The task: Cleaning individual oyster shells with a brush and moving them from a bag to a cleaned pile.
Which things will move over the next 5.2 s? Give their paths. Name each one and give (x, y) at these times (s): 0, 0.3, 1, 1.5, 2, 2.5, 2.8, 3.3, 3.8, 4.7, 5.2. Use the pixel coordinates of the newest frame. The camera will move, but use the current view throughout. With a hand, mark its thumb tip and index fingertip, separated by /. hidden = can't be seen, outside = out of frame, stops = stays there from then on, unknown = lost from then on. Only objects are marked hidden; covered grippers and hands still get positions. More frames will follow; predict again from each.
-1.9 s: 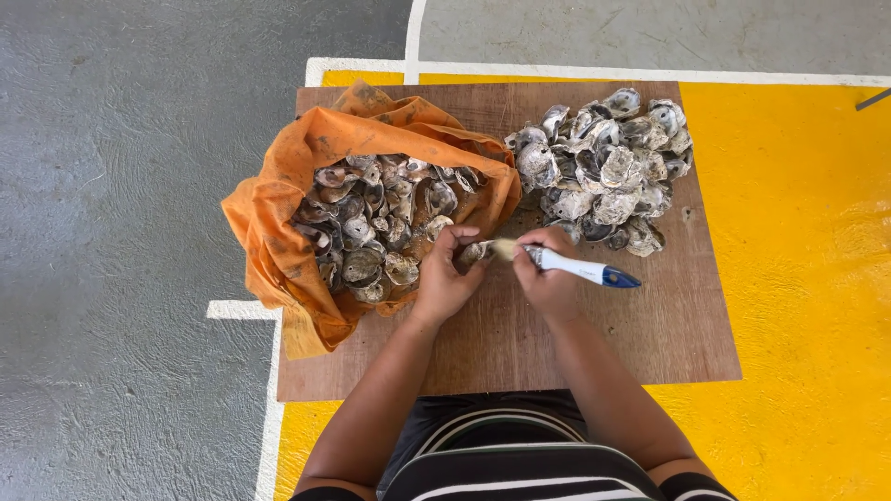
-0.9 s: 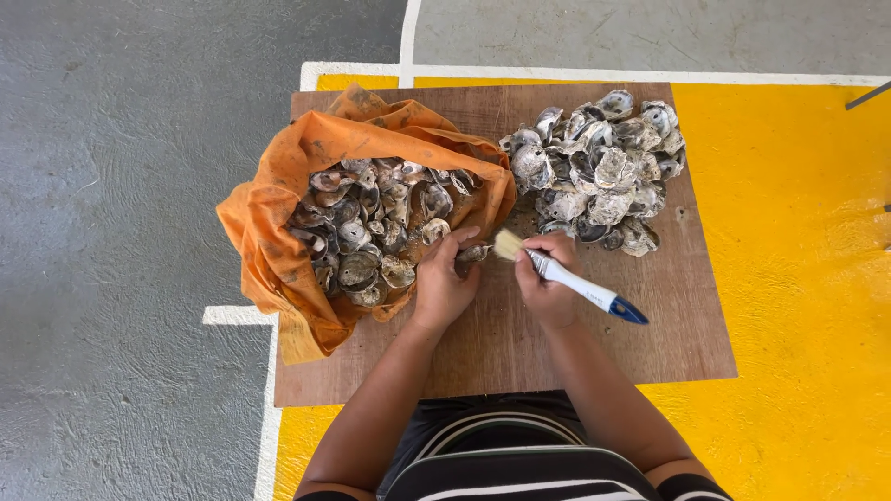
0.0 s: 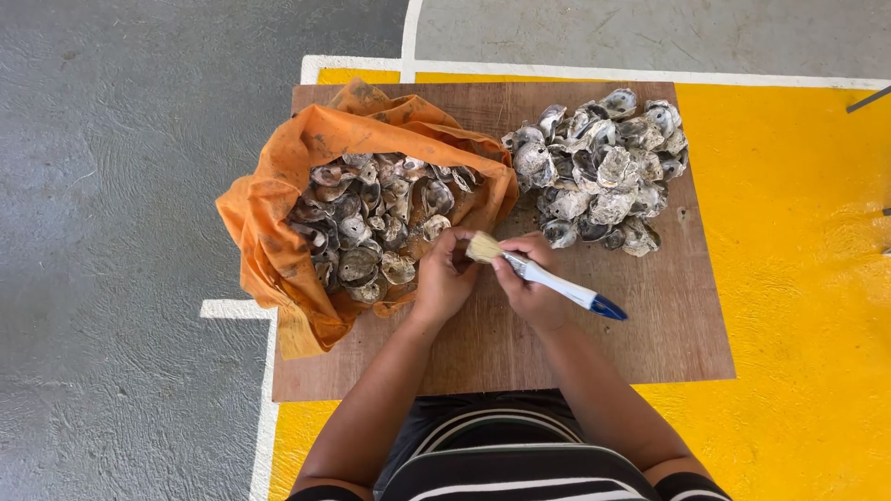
white paintbrush with blue tip: (546, 278) (579, 261) (561, 269) (573, 260) (570, 274) (560, 273) (570, 257) (559, 268) (579, 259) (621, 261) (611, 256)
gray-white oyster shell: (465, 252) (470, 244) (470, 249) (478, 248) (476, 244) (474, 245) (478, 251) (482, 245) (481, 248) hidden hidden
left hand: (480, 261)/(474, 237) (483, 256)/(469, 217) (475, 251)/(467, 246) (475, 251)/(477, 237) (470, 248)/(469, 240) (471, 250)/(473, 236) (473, 252)/(476, 238) (482, 265)/(481, 223) (484, 267)/(483, 225) (540, 188)/(563, 135) (373, 287)/(367, 280)
right hand: (494, 259)/(505, 249) (527, 245)/(533, 243) (508, 251)/(514, 247) (521, 243)/(525, 243) (519, 248)/(527, 246) (507, 254)/(514, 246) (516, 242)/(521, 235) (513, 246)/(522, 243) (528, 239)/(534, 235) (576, 226)/(585, 223) (565, 227)/(575, 220)

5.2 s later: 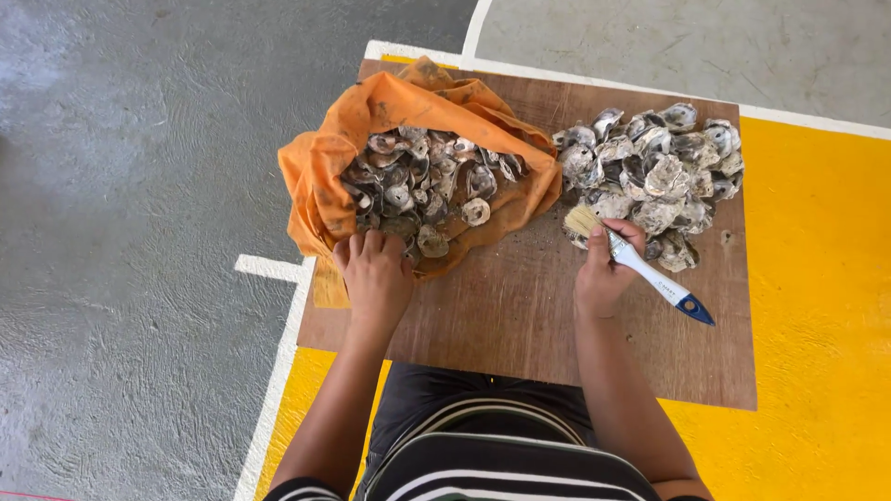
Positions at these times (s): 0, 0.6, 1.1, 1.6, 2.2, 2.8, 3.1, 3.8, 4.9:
white paintbrush with blue tip: (639, 264) (625, 251) (604, 254) (584, 252) (599, 251) (593, 248) (604, 264) (596, 253) (598, 265)
small round oyster shell: hidden (513, 214) (513, 219) (510, 221) (512, 226) (506, 224) (509, 225) (516, 229) (520, 237)
left hand: (403, 258)/(399, 250) (498, 215)/(496, 213) (509, 225)/(513, 205) (507, 229)/(513, 212) (504, 228)/(511, 213) (499, 223)/(512, 217) (494, 220)/(513, 210) (507, 227)/(522, 211) (515, 236)/(525, 218)
right hand: (597, 230)/(609, 225) (579, 226)/(588, 219) (556, 227)/(563, 223) (535, 232)/(543, 224) (550, 229)/(557, 228) (540, 235)/(546, 235) (557, 237)/(563, 232) (547, 234)/(551, 238) (544, 242)/(549, 239)

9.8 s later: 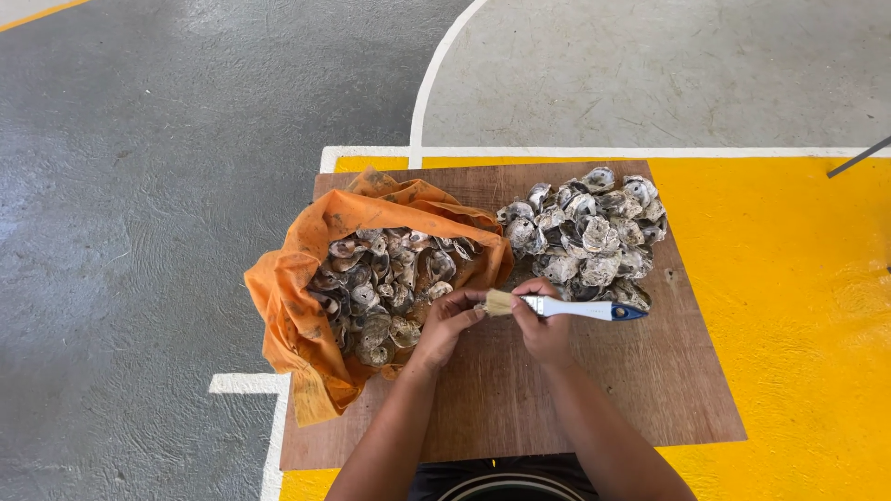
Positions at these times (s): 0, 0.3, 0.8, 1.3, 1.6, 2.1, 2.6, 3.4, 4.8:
left hand: (482, 313)/(488, 296) (477, 308)/(487, 296) (467, 292)/(482, 277) (477, 297)/(487, 282) (475, 299)/(485, 284) (478, 301)/(489, 286) (481, 301)/(491, 287) (482, 308)/(491, 286) (478, 291)/(492, 282)
right hand: (511, 299)/(516, 299) (512, 306)/(513, 304) (506, 305)/(508, 299) (526, 294)/(529, 294) (518, 295)/(522, 297) (526, 291)/(531, 289) (529, 290)/(534, 289) (523, 291)/(526, 289) (515, 293)/(519, 286)

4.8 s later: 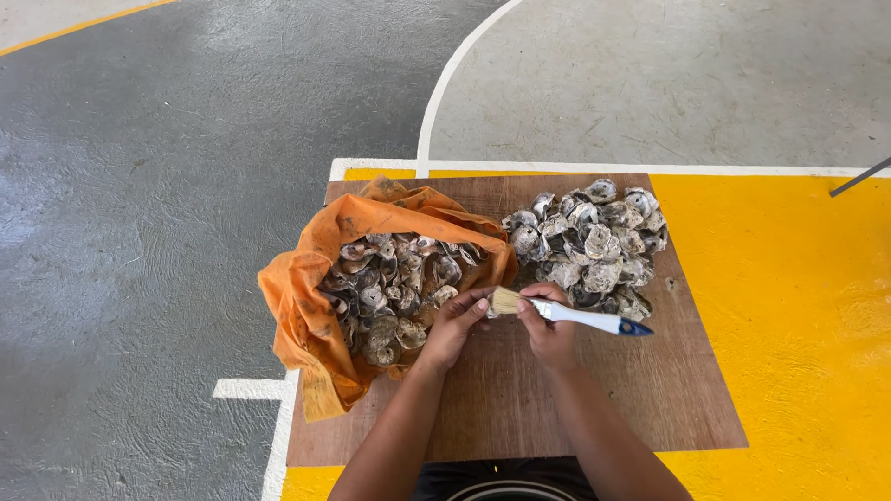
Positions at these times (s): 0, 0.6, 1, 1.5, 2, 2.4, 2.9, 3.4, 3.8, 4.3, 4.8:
white paintbrush with blue tip: (571, 315) (567, 315) (555, 334) (568, 346) (553, 335) (546, 360) (555, 337) (571, 338) (563, 343) (575, 338) (579, 337)
small round oyster shell: (491, 305) (490, 310) (484, 310) (485, 323) (478, 322) (481, 317) (478, 319) (484, 324) stops
left hand: (485, 301)/(497, 293) (482, 309)/(493, 291) (474, 309)/(493, 299) (476, 326)/(484, 313) (477, 322)/(478, 302) (472, 317)/(476, 303) (478, 322)/(481, 310) (488, 332)/(487, 314) (483, 341)/(488, 315) (486, 328)/(481, 325) (486, 335)/(482, 323)
right hand: (520, 302)/(524, 296) (521, 304)/(527, 299) (508, 325)/(515, 319) (525, 325)/(533, 320) (503, 330)/(507, 322) (498, 346)/(504, 337) (511, 333)/(512, 323) (527, 325)/(529, 318) (517, 334)/(518, 321) (527, 324)/(526, 316) (531, 320)/(531, 314)

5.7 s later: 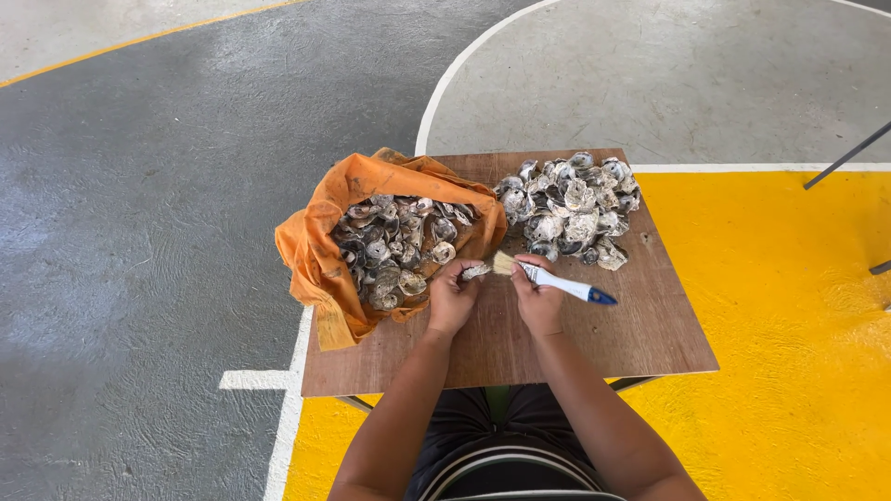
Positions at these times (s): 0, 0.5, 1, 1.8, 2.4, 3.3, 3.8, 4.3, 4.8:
white paintbrush with blue tip: (553, 280) (553, 282) (552, 289) (543, 289) (536, 282) (539, 274) (545, 275) (527, 293) (516, 293)
left hand: (481, 277)/(481, 264) (477, 280)/(475, 267) (478, 279)/(474, 262) (478, 276)/(470, 248) (472, 270)/(472, 263) (485, 284)/(484, 255) (480, 280)/(477, 253) stops
right hand: (513, 268)/(516, 261) (511, 271)/(513, 262) (509, 274)/(512, 265) (505, 271)/(512, 259) (498, 270)/(504, 264) (498, 269)/(497, 267) (504, 271)/(507, 267) (491, 274)/(497, 266) (489, 277)/(492, 273)

